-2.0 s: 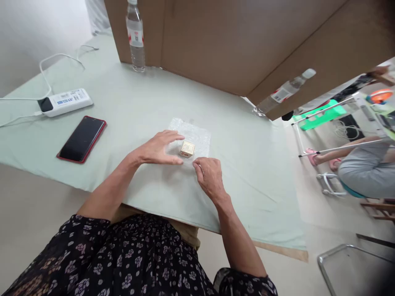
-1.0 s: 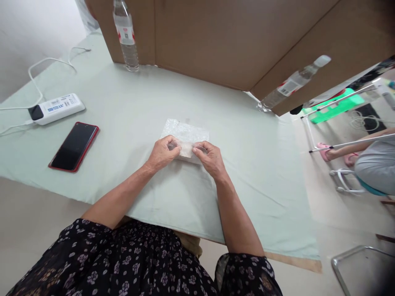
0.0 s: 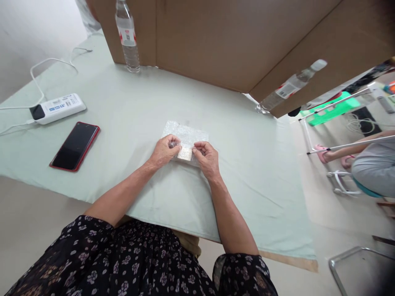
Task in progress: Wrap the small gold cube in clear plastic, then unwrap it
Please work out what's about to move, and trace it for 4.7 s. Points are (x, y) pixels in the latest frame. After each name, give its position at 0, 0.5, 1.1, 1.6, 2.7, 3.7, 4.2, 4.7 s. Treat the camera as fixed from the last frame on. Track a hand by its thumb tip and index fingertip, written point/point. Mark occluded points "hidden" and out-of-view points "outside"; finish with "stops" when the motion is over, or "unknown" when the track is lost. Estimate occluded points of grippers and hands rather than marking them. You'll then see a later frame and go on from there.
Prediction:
clear plastic sheet: (186, 141) (186, 140) (187, 140) (185, 140) (193, 141) (195, 146) stops
left hand: (181, 148)/(179, 145) (181, 145)/(179, 144) (169, 147)/(171, 140) (167, 147)/(159, 145) (173, 153)/(184, 157) (181, 154)/(183, 155) stops
right hand: (193, 148)/(193, 145) (184, 153)/(180, 151) (184, 154)/(180, 151) (180, 156)/(177, 150) (180, 157)/(182, 150) (212, 158)/(212, 151) (196, 157)/(200, 151) (200, 159)/(202, 160)

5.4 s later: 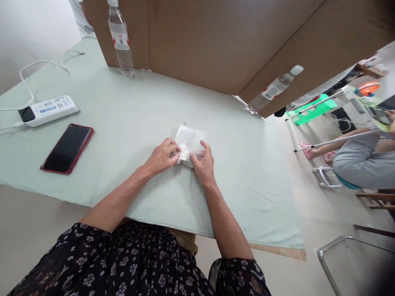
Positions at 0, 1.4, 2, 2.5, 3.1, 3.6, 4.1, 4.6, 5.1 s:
left hand: (176, 155)/(179, 154) (179, 155)/(181, 154) (178, 155)/(182, 154) (181, 155)/(181, 154) (180, 154)/(180, 156) (180, 154)/(179, 157) (179, 154)/(181, 149) (179, 155)/(182, 149) (180, 155)/(184, 146)
right hand: (191, 154)/(199, 142) (185, 157)/(190, 142) (185, 160)/(186, 146) (183, 161)/(188, 143) (183, 161)/(188, 143) (186, 160)/(185, 145) (186, 160)/(183, 144) (188, 156)/(188, 142) (188, 132)/(192, 130)

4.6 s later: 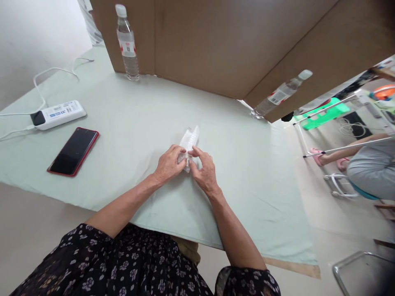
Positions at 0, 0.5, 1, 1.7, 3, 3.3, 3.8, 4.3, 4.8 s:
clear plastic sheet: (189, 144) (188, 149) (188, 149) (188, 148) (188, 147) (187, 150) (185, 155) (186, 163) (180, 162)
left hand: (182, 159)/(185, 153) (182, 160)/(187, 150) (182, 160)/(191, 147) (183, 160)/(190, 153) (183, 160)/(189, 152) (183, 160)/(187, 152) (182, 158)/(180, 147) (180, 159)/(185, 154) (177, 168)/(185, 150)
right hand: (191, 161)/(191, 147) (191, 136)/(195, 134) (190, 135)/(194, 136) (188, 134)/(191, 134) (189, 135)/(190, 136) (189, 134)/(192, 137) (187, 139)/(191, 142) (184, 161)/(182, 160) (184, 164)/(179, 161)

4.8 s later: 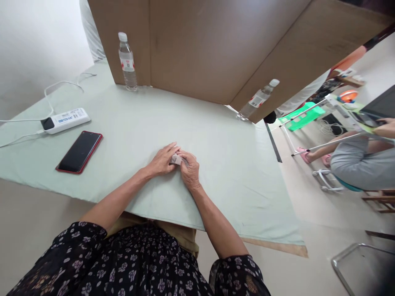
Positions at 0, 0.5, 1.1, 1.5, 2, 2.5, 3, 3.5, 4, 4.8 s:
left hand: (174, 165)/(180, 149) (180, 159)/(177, 159) (178, 155)/(176, 155) (177, 154)/(175, 157) (177, 160)/(179, 158) (178, 159)/(182, 153) stops
right hand: (180, 160)/(176, 157) (180, 155)/(178, 154) (176, 157)/(176, 149) (174, 163)/(176, 152) (176, 162)/(176, 156) (176, 163)/(179, 148) (176, 164)/(178, 148) (175, 151)/(176, 146) (182, 144)/(182, 148) (179, 145)/(181, 143)

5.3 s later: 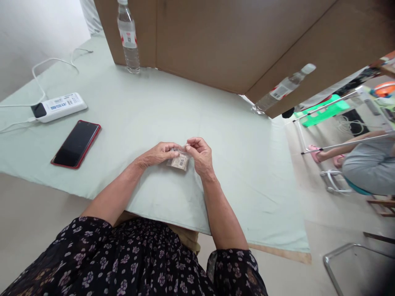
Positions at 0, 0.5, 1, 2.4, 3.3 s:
right hand: (186, 145)/(189, 142) (183, 153)/(183, 152) (184, 157)/(176, 156) (178, 163)/(179, 152) (177, 166)/(186, 145)

